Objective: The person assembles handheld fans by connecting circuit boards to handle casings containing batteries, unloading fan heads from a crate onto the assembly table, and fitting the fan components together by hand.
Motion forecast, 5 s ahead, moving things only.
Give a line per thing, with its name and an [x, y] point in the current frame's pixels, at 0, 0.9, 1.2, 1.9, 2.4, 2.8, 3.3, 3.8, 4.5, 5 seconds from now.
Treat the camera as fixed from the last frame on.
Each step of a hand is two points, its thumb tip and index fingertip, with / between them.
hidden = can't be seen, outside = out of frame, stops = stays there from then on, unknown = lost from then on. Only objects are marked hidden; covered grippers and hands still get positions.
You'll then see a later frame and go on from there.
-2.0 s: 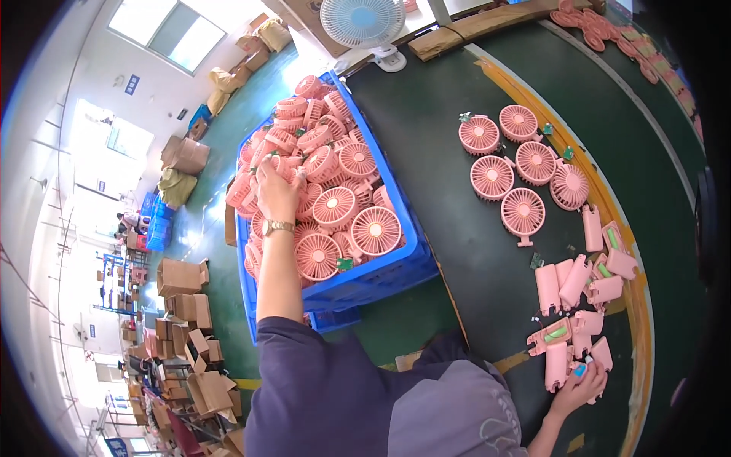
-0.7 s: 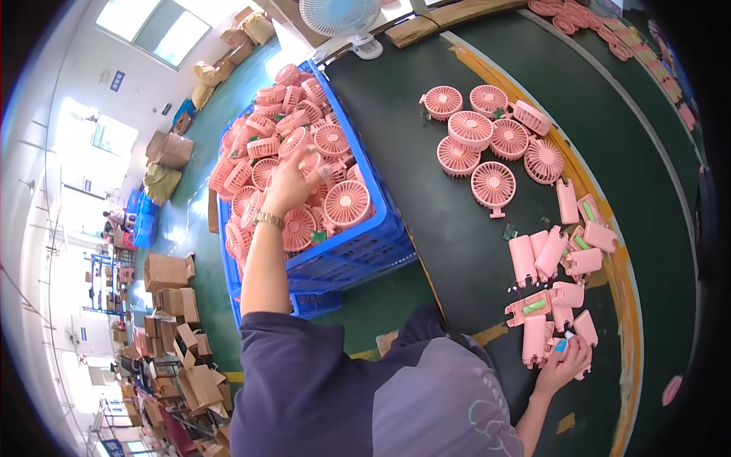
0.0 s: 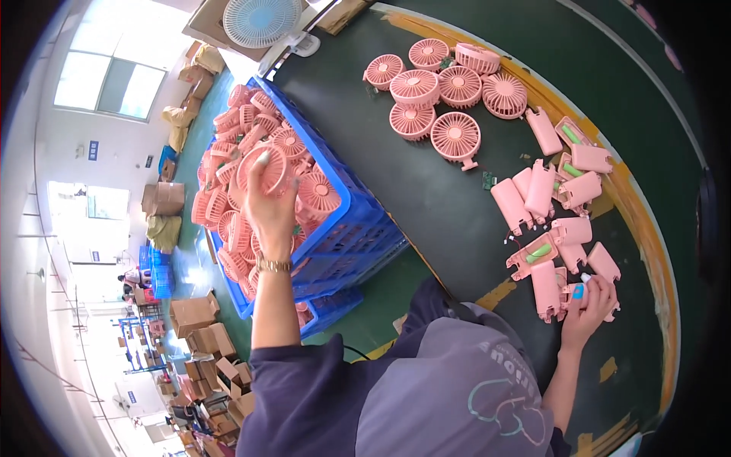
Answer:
pink round fan head: [263, 169] [286, 158] [309, 93] [355, 91] stops
pink round fan head: hidden [309, 180] [346, 106] [372, 122] stops
pink round fan head: hidden hidden hidden hidden [224, 226] [198, 193] [385, 113] stops
pink round fan head: hidden hidden hidden hidden hidden hidden hidden hidden [263, 195] [342, 53]
pink round fan head: hidden hidden hidden hidden hidden [281, 199] [281, 199] [281, 199] [283, 195] [367, 72]
left hand: [310, 178]/[280, 153] [309, 172]/[290, 149] [331, 96]/[299, 88] [275, 214]/[245, 212] [248, 200]/[235, 203] [229, 166]/[213, 166] [341, 104]/[318, 102] [263, 179]/[239, 179] [299, 202]/[276, 181] [382, 81]/[365, 57]

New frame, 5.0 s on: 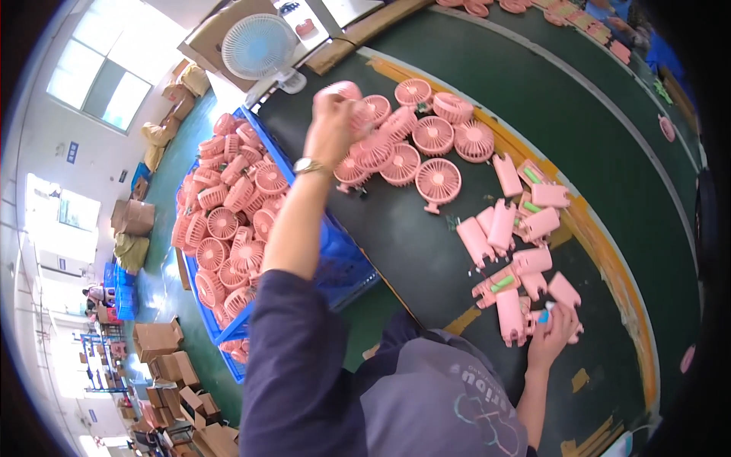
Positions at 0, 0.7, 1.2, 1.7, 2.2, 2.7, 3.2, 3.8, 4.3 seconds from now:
pink round fan head: [337, 98] [371, 94] [371, 94] [371, 94] [371, 94] [371, 94] [371, 94] [371, 94] hidden
pink round fan head: hidden [240, 178] [165, 210] [180, 209] [297, 128] [325, 118] [325, 118] [325, 118] hidden
pink round fan head: hidden hidden hidden [199, 203] [324, 115] [351, 104] [351, 104] [351, 104] hidden
pink fan head with circuit board: hidden hidden hidden hidden hidden hidden [200, 186] [197, 183] [408, 83]
left hand: [369, 127]/[357, 105] [247, 175]/[238, 167] [153, 202]/[165, 212] [191, 193]/[182, 205] [316, 109]/[315, 118] [219, 209]/[200, 203] [218, 195]/[221, 180] [225, 188]/[203, 166] [410, 90]/[408, 63]
right hand: [546, 319]/[554, 311] [560, 330]/[565, 320] [566, 329]/[574, 319] [567, 325]/[574, 316] [560, 327]/[566, 319] [564, 327]/[569, 318] [561, 330]/[568, 323] [553, 328]/[560, 322] [536, 344]/[549, 337]

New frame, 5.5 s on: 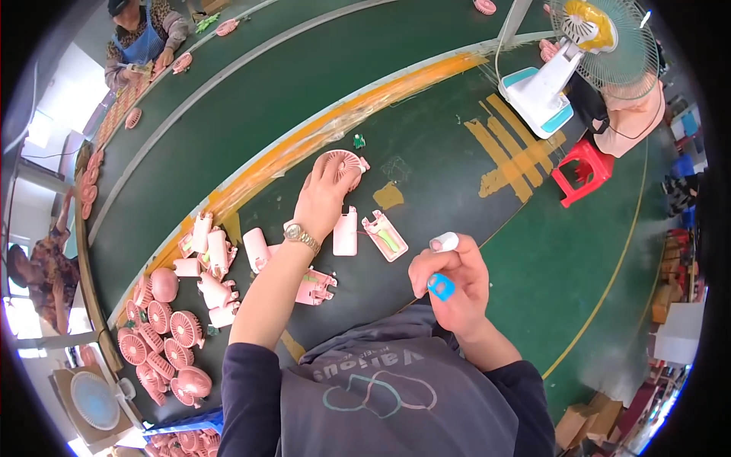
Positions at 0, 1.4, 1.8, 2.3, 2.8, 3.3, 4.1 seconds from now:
pink fan head with circuit board: [340, 170] [293, 191] [317, 203] [316, 258] [309, 281] [306, 277] [307, 269]
pink handle casing with battery: [385, 235] [383, 235] [361, 236] [346, 276] [336, 275] [326, 284] [331, 249]
left hand: [338, 190]/[354, 171] [327, 181]/[325, 175] [276, 186]/[277, 174] [311, 262]/[308, 244] [292, 264]/[287, 246] [281, 272]/[274, 257] [250, 231]/[252, 218]
right hand: [434, 281]/[435, 242] [384, 245]/[381, 222] [367, 237]/[364, 234] [336, 258]/[338, 256] [319, 258]/[319, 254] [302, 260]/[304, 255] [308, 219]/[305, 205]

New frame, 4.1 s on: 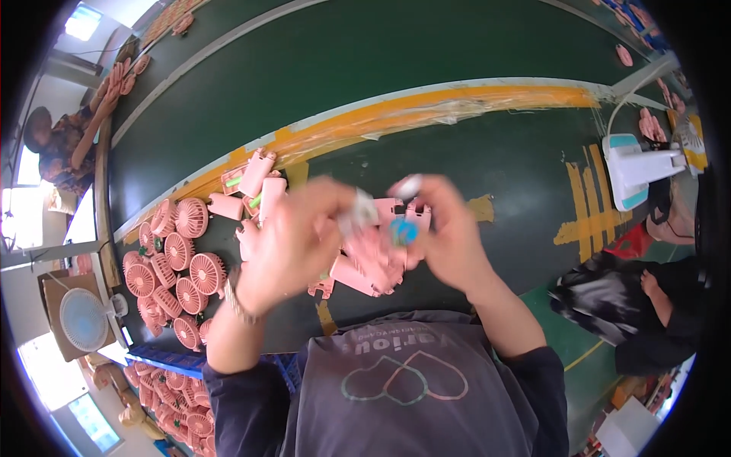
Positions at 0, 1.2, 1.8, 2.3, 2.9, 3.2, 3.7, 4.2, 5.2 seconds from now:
pink fan head with circuit board: [371, 254] [419, 28] stops
pink handle casing with battery: [405, 242] [414, 27] stops
pink fan head with circuit board: [210, 332] [238, 334] [383, 167] [369, 175] [358, 231] [386, 260] [371, 280] [369, 286] [277, 87]
pink handle casing with battery: hidden [477, 201] [473, 207] [465, 213] [449, 221] [449, 298] [445, 313] [447, 314] [296, 62]
left hand: [345, 218]/[353, 203] [254, 329]/[227, 317] [410, 180]/[420, 155] [415, 176]/[417, 167] [383, 222]/[361, 205] [413, 269]/[393, 244] [413, 283]/[408, 257] [403, 291]/[403, 263] [273, 79]/[275, 69]
right hand: [411, 219]/[412, 202] [481, 203]/[475, 180] [485, 208]/[485, 185] [462, 210]/[460, 198] [455, 212]/[454, 208] [450, 261]/[442, 270] [439, 268]/[427, 270] [426, 275]/[408, 270] [446, 208]/[436, 185]

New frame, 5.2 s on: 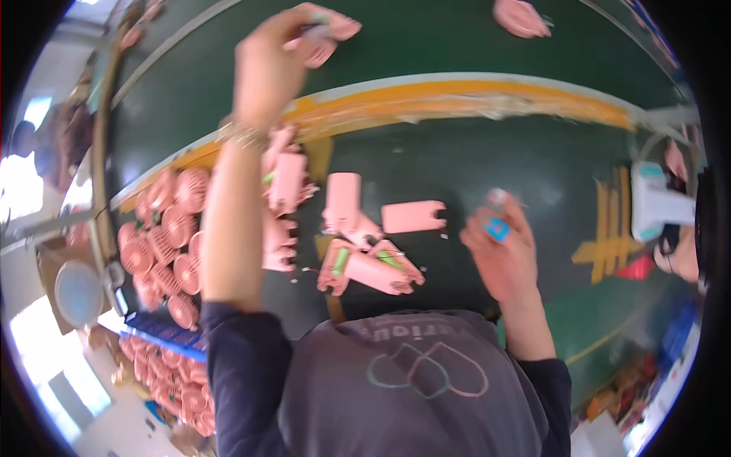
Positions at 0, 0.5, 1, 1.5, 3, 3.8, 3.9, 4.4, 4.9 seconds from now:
pink handle casing with battery: [335, 23] [552, 19] stops
pink fan head with circuit board: [199, 251] [208, 247] [217, 243] [218, 255] [455, 197] [455, 355] [454, 356] [432, 351] [435, 360]
pink handle casing with battery: [412, 216] [412, 216] [412, 216] [412, 216] [465, 247] [490, 353] [488, 346] [471, 369] [474, 333]
left hand: [320, 38]/[323, 26] [248, 217]/[233, 206] [239, 234]/[210, 223] [238, 246]/[208, 230] [396, 175]/[391, 151] [436, 321]/[447, 291] [436, 327]/[449, 297] [425, 324]/[445, 293] [435, 319]/[440, 279]
right hand: [496, 222]/[489, 194] [495, 224]/[480, 189] [495, 262]/[476, 226] [457, 214]/[469, 176] [457, 250]/[448, 248] [489, 321]/[484, 302] [484, 318]/[477, 305] [470, 331]/[458, 321] [463, 314]/[461, 304]

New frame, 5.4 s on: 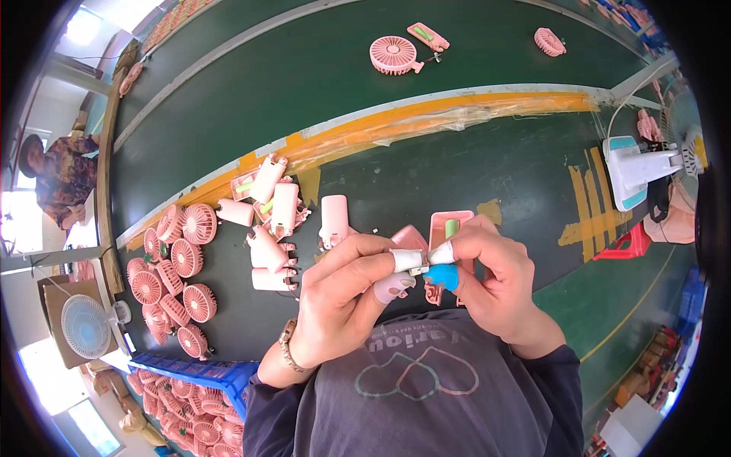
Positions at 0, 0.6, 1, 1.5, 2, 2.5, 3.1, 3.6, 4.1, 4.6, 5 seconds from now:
pink fan head with circuit board: [404, 251] [419, 281] [418, 237] [309, 52] stops
pink handle casing with battery: [450, 251] [422, 245] [417, 208] [349, 48] stops
left hand: [403, 279]/[403, 259] [373, 292]/[379, 279] [361, 211]/[362, 205] [393, 119]/[392, 100] [469, 298]/[481, 252] [483, 312]/[486, 273] [488, 313]/[494, 276] [480, 314]/[485, 282] [478, 307]/[467, 277] [474, 296]/[457, 275] [471, 294]/[454, 277]
right hand: [439, 268]/[446, 267] [404, 278]/[407, 268] [398, 218]/[398, 206] [517, 239]/[544, 184] [491, 261]/[479, 258] [505, 294]/[536, 258] [511, 288]/[553, 247] [535, 283]/[546, 202] [525, 291]/[536, 204] [518, 285]/[537, 198] [518, 279]/[529, 186]

